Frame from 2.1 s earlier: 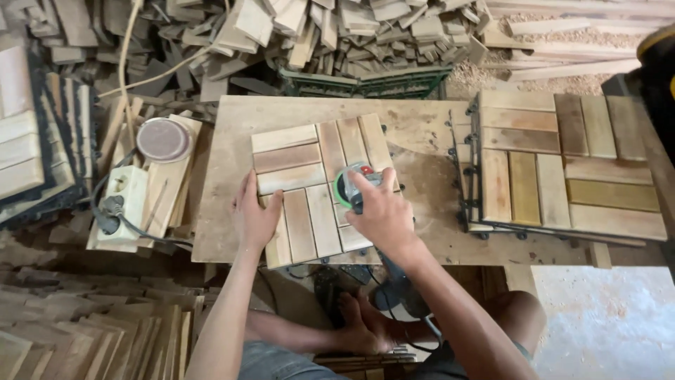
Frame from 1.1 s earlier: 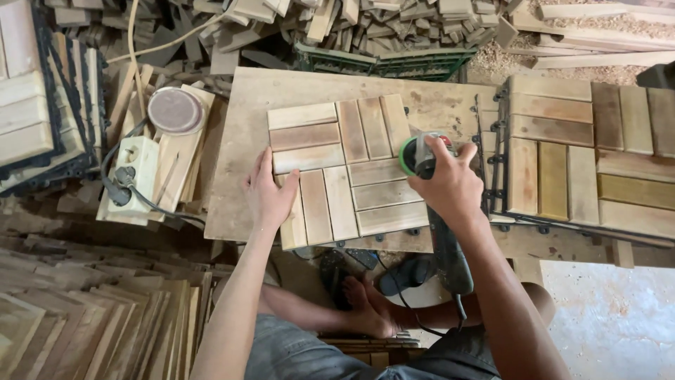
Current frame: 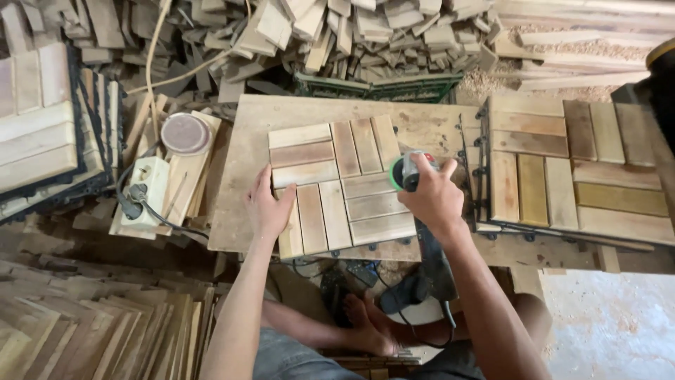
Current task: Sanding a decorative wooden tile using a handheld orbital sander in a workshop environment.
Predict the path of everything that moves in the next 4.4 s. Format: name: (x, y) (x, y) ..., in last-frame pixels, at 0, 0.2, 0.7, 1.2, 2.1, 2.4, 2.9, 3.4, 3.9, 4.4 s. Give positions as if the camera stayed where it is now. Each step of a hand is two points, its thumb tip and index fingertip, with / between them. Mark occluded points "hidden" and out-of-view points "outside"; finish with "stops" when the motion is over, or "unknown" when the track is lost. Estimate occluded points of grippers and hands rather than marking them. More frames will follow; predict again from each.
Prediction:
grey handheld sander with green pad: (428, 222) (418, 225) (385, 236) (415, 228) (405, 235) (417, 233) (433, 235) (412, 249) (382, 254) (420, 254)
right hand: (405, 197)/(412, 160) (396, 201)/(400, 164) (358, 214)/(358, 177) (395, 202)/(398, 167) (378, 211)/(379, 173) (393, 207)/(396, 171) (405, 210)/(416, 172) (387, 225)/(390, 187) (355, 239)/(351, 199) (391, 232)/(395, 190)

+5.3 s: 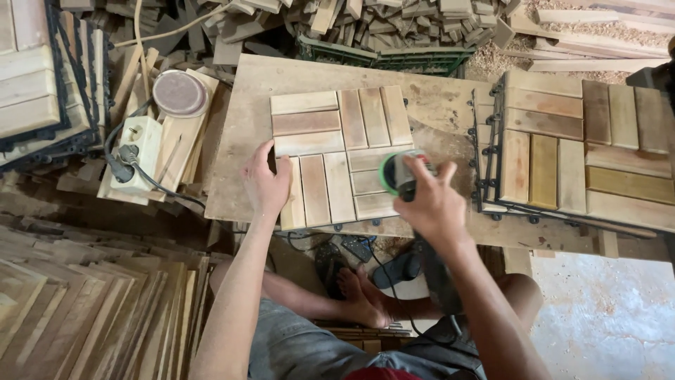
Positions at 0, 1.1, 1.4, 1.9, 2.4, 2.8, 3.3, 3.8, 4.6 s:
grey handheld sander with green pad: (426, 230) (448, 229) (423, 231) (391, 233) (444, 228) (416, 230) (397, 233) (447, 228) (405, 234)
right hand: (403, 206)/(409, 166) (420, 202)/(431, 163) (397, 206)/(400, 167) (360, 218)/(357, 173) (418, 203)/(425, 164) (390, 206)/(392, 164) (373, 216)/(371, 169) (420, 201)/(430, 160) (378, 212)/(380, 167)

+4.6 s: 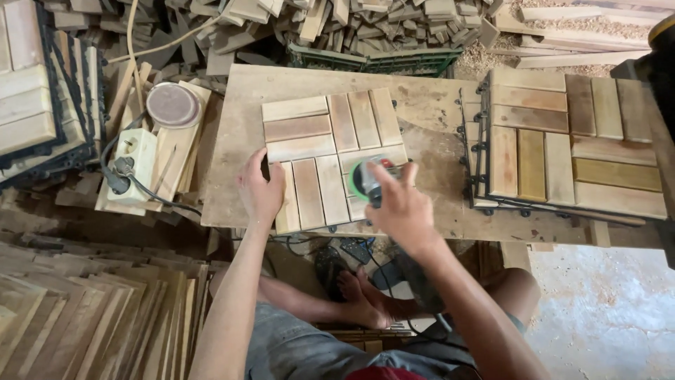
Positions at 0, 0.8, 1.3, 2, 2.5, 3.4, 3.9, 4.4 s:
grey handheld sander with green pad: (399, 232) (389, 232) (420, 229) (409, 230) (400, 228) (442, 222) (396, 237) (401, 225)
left hand: (279, 165)/(268, 150) (277, 162)/(267, 149) (279, 165)/(267, 150) (277, 164)/(267, 150) (277, 164)/(267, 149) (277, 165)/(267, 151) (378, 271)/(362, 236) (431, 281)/(417, 256)
right hand: (371, 211)/(371, 168) (363, 215)/(360, 170) (390, 207)/(393, 169) (379, 208)/(380, 166) (374, 211)/(373, 167) (414, 194)/(425, 155) (372, 212)/(367, 170) (380, 241)/(412, 200)

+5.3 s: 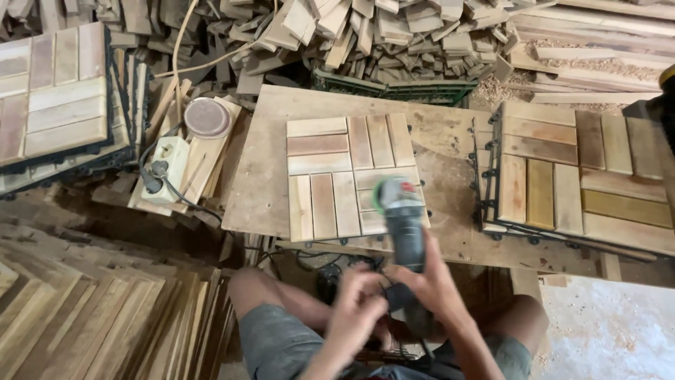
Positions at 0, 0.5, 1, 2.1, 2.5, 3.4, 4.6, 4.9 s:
grey handheld sander with green pad: (408, 243) (409, 244) (431, 243) (447, 224) (380, 208) (389, 208) (407, 184) (427, 180)
square pale wooden slat tile: (352, 171) (351, 168) (351, 169) (356, 161) (359, 150) stops
left hand: (382, 302)/(381, 281) (311, 166)/(295, 142) (313, 165)/(296, 141) (317, 158)/(300, 136) (320, 146)/(303, 123) (323, 168)/(295, 142) (319, 181)/(307, 160) (318, 181)/(306, 159)
right hand: (390, 271)/(413, 225) (394, 270)/(408, 229) (414, 263)/(435, 226) (430, 241)/(445, 208) (356, 236)/(379, 185) (376, 229)/(394, 178) (371, 200)/(402, 154) (406, 194)/(435, 159)

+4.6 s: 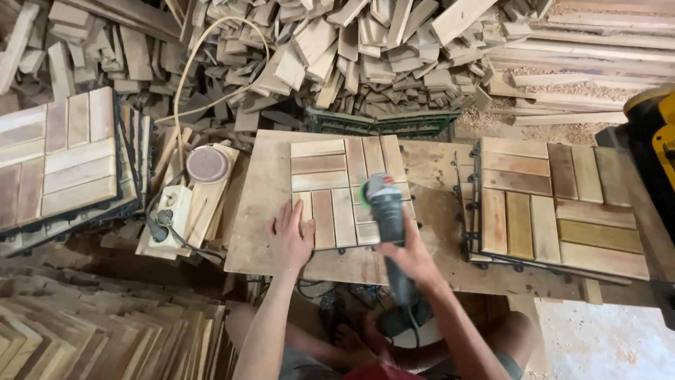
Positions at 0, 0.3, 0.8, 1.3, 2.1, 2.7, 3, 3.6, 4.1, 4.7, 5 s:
grey handheld sander with green pad: (391, 228) (411, 220) (375, 227) (409, 219) (396, 221) (409, 219) (413, 219) (401, 218) (375, 227) (415, 219) (416, 215)
right hand: (359, 245)/(387, 198) (392, 234)/(418, 199) (356, 246)/(376, 202) (382, 230)/(413, 197) (374, 235)/(400, 198) (391, 233)/(415, 199) (396, 230)/(420, 197) (382, 231)/(407, 198) (351, 243)/(374, 199) (395, 230)/(419, 197) (401, 227)/(424, 194)

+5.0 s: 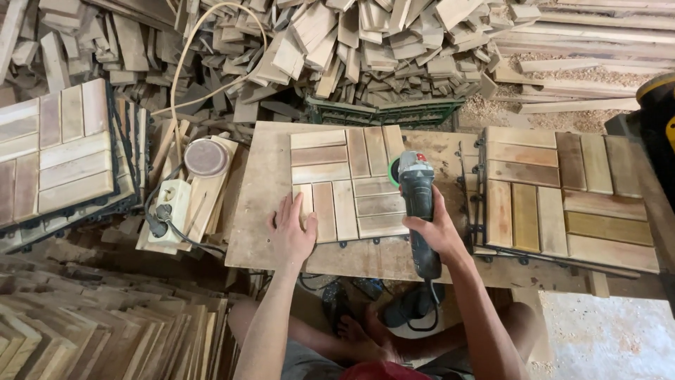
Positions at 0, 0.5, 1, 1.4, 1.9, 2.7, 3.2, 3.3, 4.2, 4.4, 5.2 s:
grey handheld sander with green pad: (420, 208) (422, 206) (425, 210) (426, 212) (414, 216) (393, 228) (426, 223) (430, 221) (412, 220) (424, 217) (411, 214)
right hand: (403, 220)/(428, 186) (406, 218)/(432, 185) (403, 221)/(437, 188) (403, 226)/(436, 190) (394, 229)/(423, 190) (363, 245)/(384, 194) (406, 235)/(431, 197) (410, 232)/(436, 197) (383, 233)/(412, 193) (396, 225)/(429, 191) (382, 224)/(413, 187)

